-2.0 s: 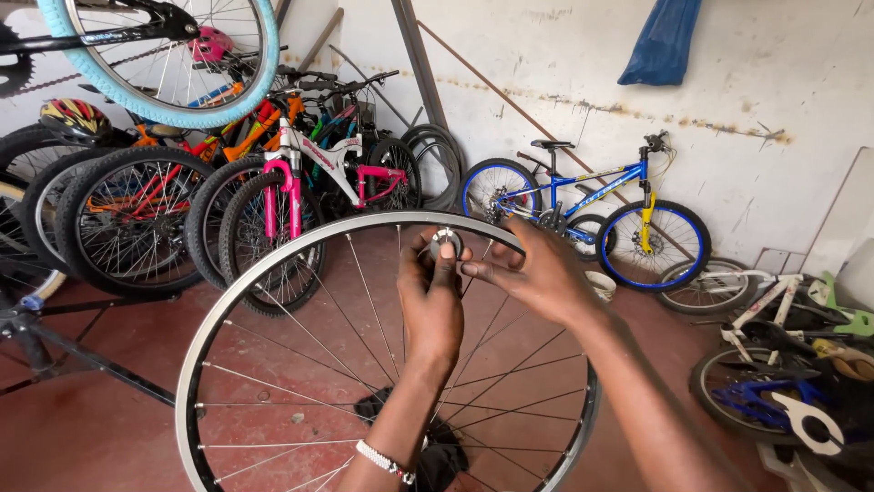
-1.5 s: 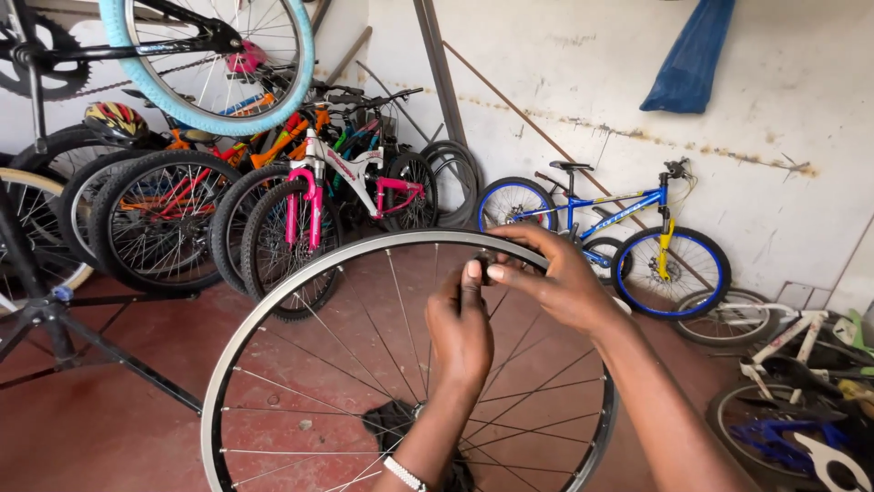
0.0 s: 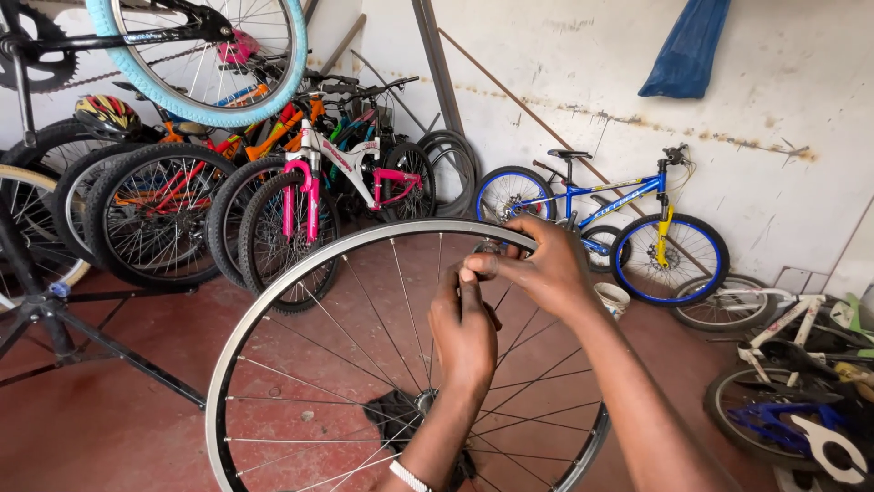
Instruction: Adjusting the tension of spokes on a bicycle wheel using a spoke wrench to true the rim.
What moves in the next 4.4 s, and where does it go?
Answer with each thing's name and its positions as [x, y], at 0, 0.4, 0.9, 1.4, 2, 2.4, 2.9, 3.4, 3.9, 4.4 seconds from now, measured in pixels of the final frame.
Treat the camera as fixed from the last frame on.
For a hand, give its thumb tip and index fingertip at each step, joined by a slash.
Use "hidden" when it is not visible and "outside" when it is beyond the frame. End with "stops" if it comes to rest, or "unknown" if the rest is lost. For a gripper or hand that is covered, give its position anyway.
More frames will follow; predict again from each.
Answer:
round metal spoke wrench: [485, 254] [483, 257] [483, 261] [487, 264] [488, 268] [445, 251] [449, 257] [408, 255] [469, 253] [455, 261]
left hand: [463, 268]/[490, 273] [469, 257]/[492, 273] [460, 268]/[491, 279] [475, 271]/[502, 283] [488, 277]/[486, 274] [443, 252]/[439, 247] [445, 257]/[439, 261] [406, 248]/[416, 254] [464, 249]/[464, 245] [453, 256]/[452, 259]
right hand: [474, 260]/[495, 236] [496, 252]/[494, 229] [461, 265]/[489, 263] [492, 256]/[504, 239] [502, 220]/[501, 253] [500, 219]/[499, 251] [501, 221]/[498, 250] [510, 222]/[514, 260] [531, 233]/[538, 251] [464, 258]/[485, 220]

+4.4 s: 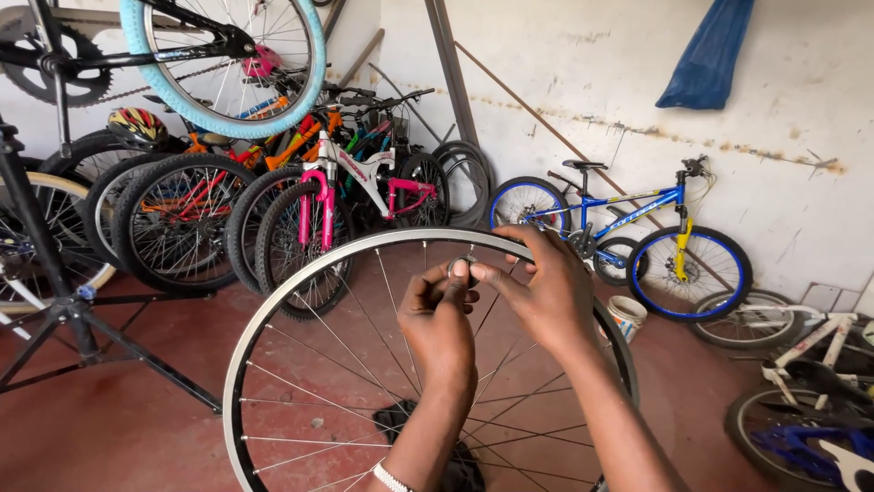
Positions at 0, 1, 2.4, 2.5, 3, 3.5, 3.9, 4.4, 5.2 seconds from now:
round metal spoke wrench: [463, 271] [470, 265] [474, 262] [481, 264] [483, 262] [492, 265] [498, 268] stops
left hand: [461, 266]/[460, 269] [467, 268]/[454, 259] [468, 267]/[462, 261] [464, 268]/[476, 272] [460, 266]/[483, 286] [493, 274]/[499, 276] [483, 271]/[500, 268] [469, 261]/[500, 279] [493, 276]/[506, 283]
right hand: [472, 268]/[493, 231] [487, 268]/[505, 245] [486, 267]/[513, 246] [483, 269]/[516, 253] [485, 277]/[519, 250] [498, 263]/[528, 260] [512, 274]/[539, 271] [527, 249]/[537, 267] [509, 284]/[534, 269]

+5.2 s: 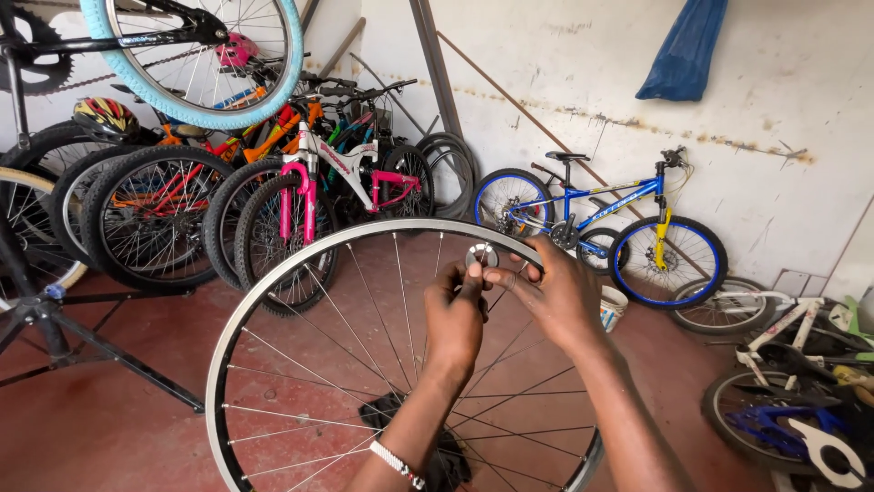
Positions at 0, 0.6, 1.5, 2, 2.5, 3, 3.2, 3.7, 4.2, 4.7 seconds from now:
round metal spoke wrench: [482, 257] [482, 258] [484, 257] [444, 289] [398, 254] [433, 251] [455, 255] [459, 258] [463, 260] [466, 273]
left hand: [474, 266]/[488, 272] [466, 271]/[488, 283] [481, 264]/[485, 260] [446, 301]/[438, 276] [397, 259]/[398, 253] [438, 256]/[435, 255] [465, 263]/[461, 260] [445, 258]/[463, 254] [453, 258]/[456, 245] [448, 275]/[459, 277]
right hand: [490, 272]/[514, 258] [488, 271]/[517, 259] [513, 242]/[522, 260] [512, 245]/[531, 266] [513, 244]/[526, 257] [544, 255]/[542, 287] [576, 254]/[566, 267] [472, 225]/[458, 225] [478, 229]/[469, 236] [479, 227]/[470, 236]

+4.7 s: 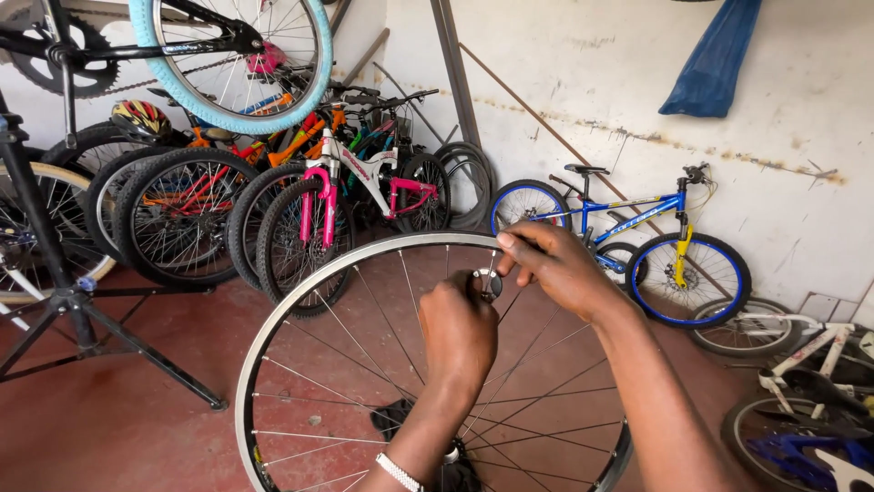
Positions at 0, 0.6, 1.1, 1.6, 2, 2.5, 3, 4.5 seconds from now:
round metal spoke wrench: [488, 283] [493, 270] [489, 265] [486, 265] [491, 269] [484, 264] [492, 265] [501, 269]
left hand: [470, 284]/[481, 286] [481, 266]/[490, 264] [483, 269]/[484, 262] [499, 264]/[507, 289] [503, 287]/[488, 268] [486, 277]/[490, 261] [496, 281]/[482, 266] [499, 283]/[494, 272]
right hand: [503, 238]/[493, 246] [506, 240]/[495, 244] [505, 239]/[493, 241] [501, 257]/[499, 233] [503, 273]/[500, 234] [500, 260]/[497, 233] [506, 272]/[502, 240] [512, 278]/[509, 237]

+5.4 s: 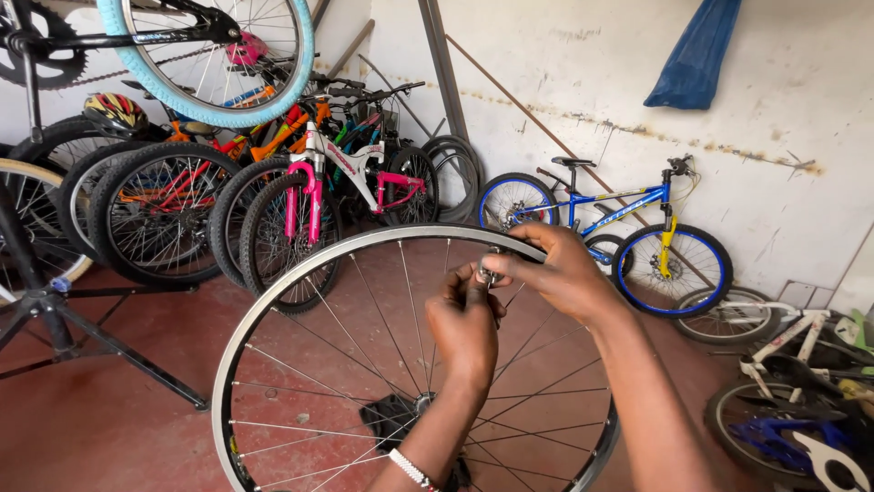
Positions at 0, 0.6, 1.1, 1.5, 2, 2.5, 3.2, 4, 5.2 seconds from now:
round metal spoke wrench: [489, 267] [491, 262] [495, 262] [497, 262] [486, 252] [480, 254] stops
left hand: [480, 274]/[489, 268] [498, 276]/[487, 258] [482, 267]/[501, 290] [486, 271]/[496, 293] [510, 244]/[499, 245] [499, 238]/[500, 227] [505, 235]/[487, 245] [495, 253]/[482, 242] [497, 225]/[485, 226]
right hand: [492, 262]/[498, 253] [508, 265]/[501, 233] [503, 277]/[503, 240] [499, 278]/[502, 239] [490, 268]/[512, 221] [523, 246]/[544, 238] [471, 274]/[468, 257] [466, 260]/[477, 253] [466, 247]/[461, 260]

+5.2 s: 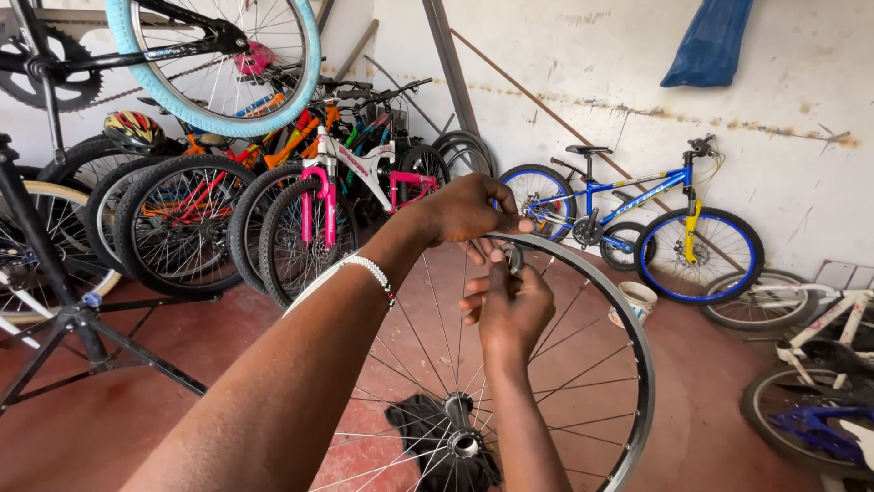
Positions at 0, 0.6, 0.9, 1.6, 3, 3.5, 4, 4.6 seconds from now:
silver spoked bicycle wheel without tire: [455, 402] [456, 397] [455, 397] [456, 398] [457, 403] [460, 410] [468, 407] [502, 386]
round metal spoke wrench: [511, 258] [512, 253] [511, 254] [511, 256] [514, 277] [527, 283] [576, 338] [559, 211]
left hand: [531, 229]/[518, 231] [530, 230]/[520, 229] [531, 229]/[518, 229] [530, 229]/[520, 229] [528, 225]/[527, 222] [532, 266]/[524, 278] [533, 256]/[536, 262] [514, 265]/[512, 263]
right hand: [498, 254]/[492, 267] [512, 270]/[511, 266] [499, 258]/[502, 267] [498, 261]/[521, 273] [516, 282]/[505, 288] [534, 308]/[528, 323] [581, 345]/[573, 342] [566, 213]/[564, 222]

